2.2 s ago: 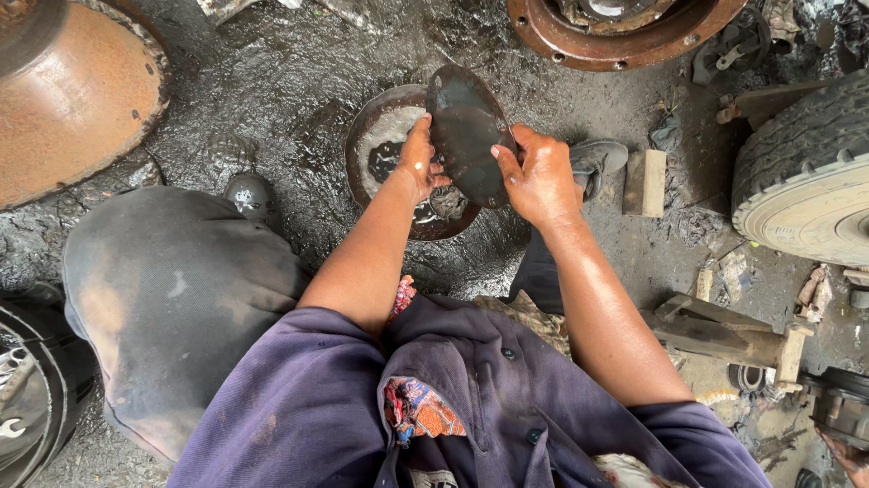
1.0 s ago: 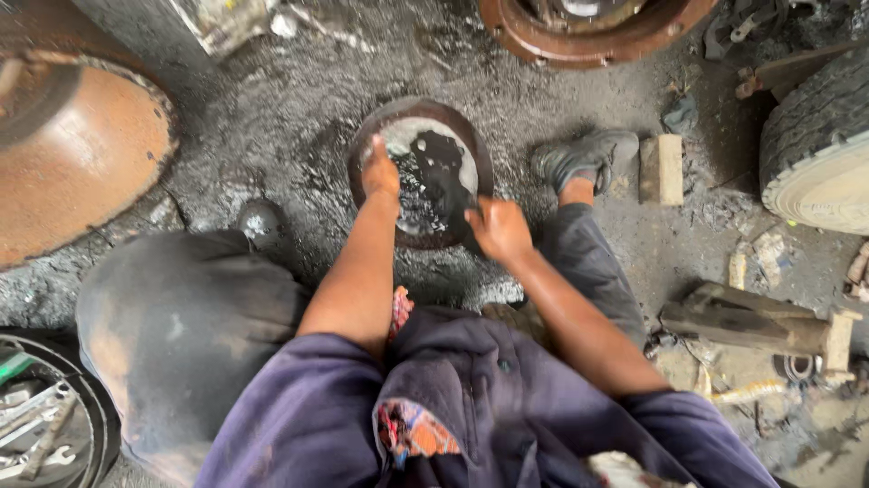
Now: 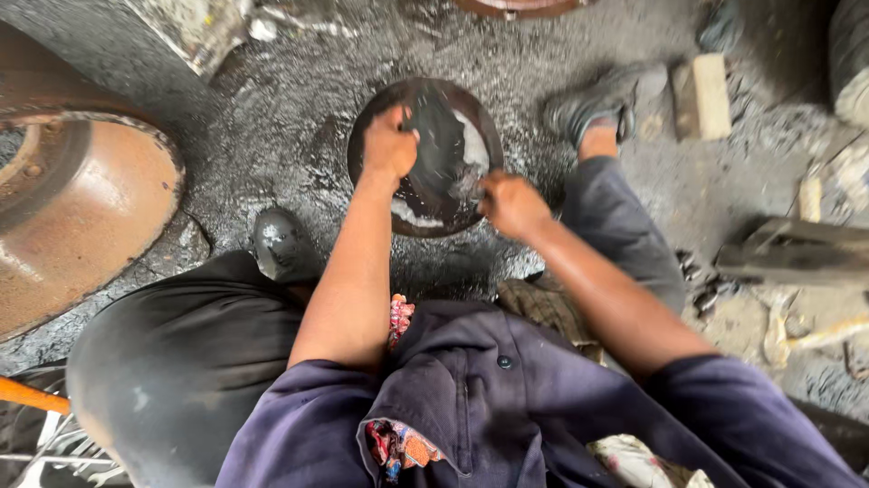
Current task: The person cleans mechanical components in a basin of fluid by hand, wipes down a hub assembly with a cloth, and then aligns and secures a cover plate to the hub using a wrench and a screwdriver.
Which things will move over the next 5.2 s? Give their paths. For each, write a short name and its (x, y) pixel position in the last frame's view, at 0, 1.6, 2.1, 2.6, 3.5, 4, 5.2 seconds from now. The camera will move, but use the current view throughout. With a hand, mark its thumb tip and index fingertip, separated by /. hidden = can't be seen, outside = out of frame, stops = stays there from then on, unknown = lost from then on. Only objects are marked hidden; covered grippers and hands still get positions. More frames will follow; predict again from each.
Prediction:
round dark metal cover plate: (434, 152) (427, 105) (400, 130) (443, 150) (485, 151) (488, 135) (523, 2)
short steel bolt: hidden hidden hidden (524, 128) (553, 112) (568, 85) hidden
left hand: (414, 132)/(411, 112) (397, 86)/(394, 69) (352, 104)/(357, 95) (396, 108)/(400, 106) (423, 118)/(431, 105) (410, 107)/(432, 97) (491, 34)/(480, 23)
right hand: (480, 206)/(475, 179) (439, 176)/(445, 160) (484, 154)/(481, 146) (538, 143)/(540, 122) (557, 121)/(573, 100) (544, 95)/(566, 63) outside

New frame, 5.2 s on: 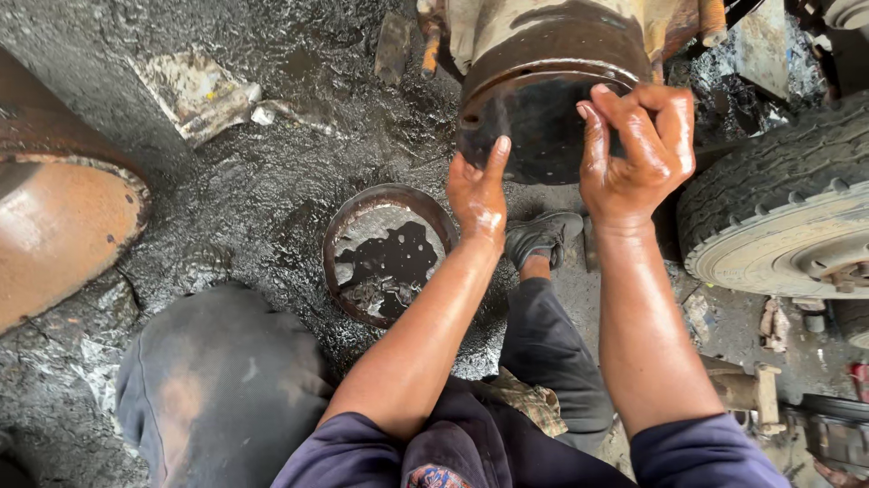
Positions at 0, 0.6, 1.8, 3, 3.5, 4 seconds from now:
round dark metal cover plate: (543, 126) (553, 114) (550, 121) (545, 123) (563, 102) (534, 103)
short steel bolt: hidden (613, 82) hidden (594, 81) stops
left hand: (503, 142)/(487, 132) (494, 166)/(477, 127) (497, 167)/(475, 132) (496, 163)/(483, 131) (518, 147)/(510, 137) (523, 129)/(509, 109)
right hand: (572, 108)/(596, 93) (587, 88)/(629, 92) (592, 84)/(633, 104) (571, 109)/(623, 78) (558, 91)/(572, 55) outside

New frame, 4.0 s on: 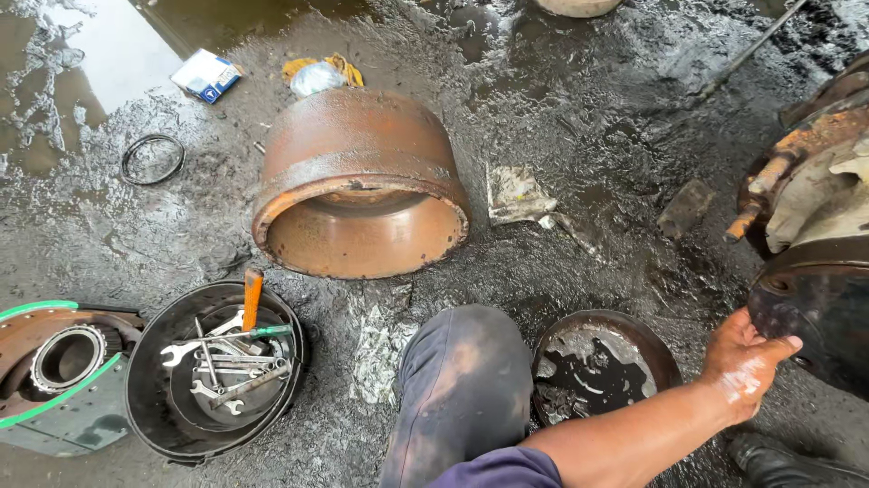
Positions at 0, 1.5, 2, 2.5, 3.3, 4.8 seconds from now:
round dark metal cover plate: (823, 325) (813, 324) (784, 339) (810, 334) (854, 327) (863, 335)
short steel bolt: hidden hidden hidden hidden (749, 372) (752, 353)
left hand: (798, 344)/(785, 318) (704, 317)/(703, 333) (696, 316)/(691, 332) (693, 323)/(685, 334) (720, 328)/(718, 348) (744, 364)/(737, 380)
right hand: (691, 180)/(733, 163) (868, 343)/outside unknown

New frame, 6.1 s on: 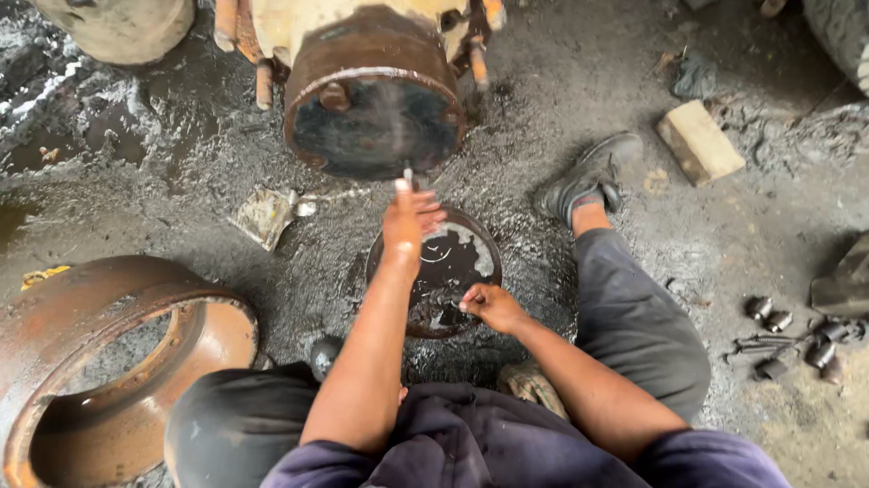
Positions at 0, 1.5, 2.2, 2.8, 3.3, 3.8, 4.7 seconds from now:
dirty beige striped rag: (532, 388) (532, 388) (532, 388) (532, 388) (532, 388) (532, 388) (619, 289)
right hand: (463, 308)/(469, 305) (468, 297)/(472, 297) (465, 291)/(467, 291) (463, 291)/(466, 292) (467, 284)/(474, 280) (525, 362)/(496, 331) (709, 416)/(727, 312)

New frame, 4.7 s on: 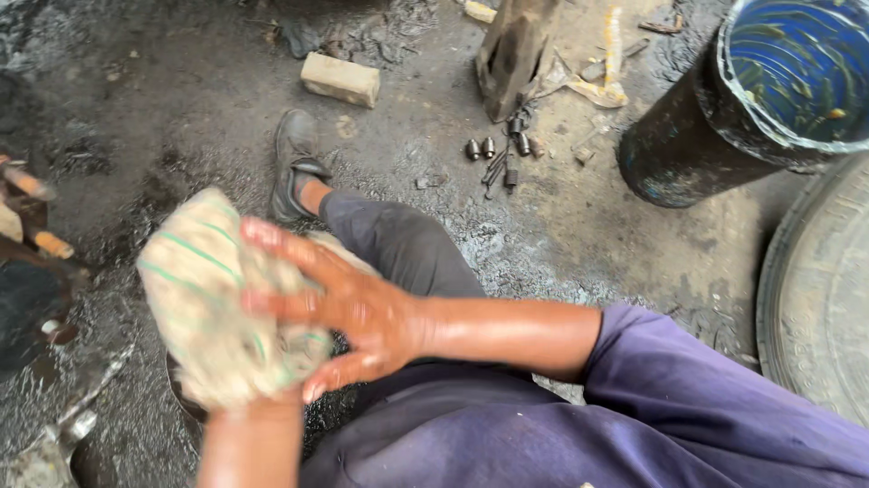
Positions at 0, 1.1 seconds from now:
dirty beige striped rag: (228, 305) (268, 356)
left hand: (298, 259)/(288, 233) (306, 292)/(282, 256)
right hand: (307, 376)/(251, 276) (258, 339)/(240, 322)

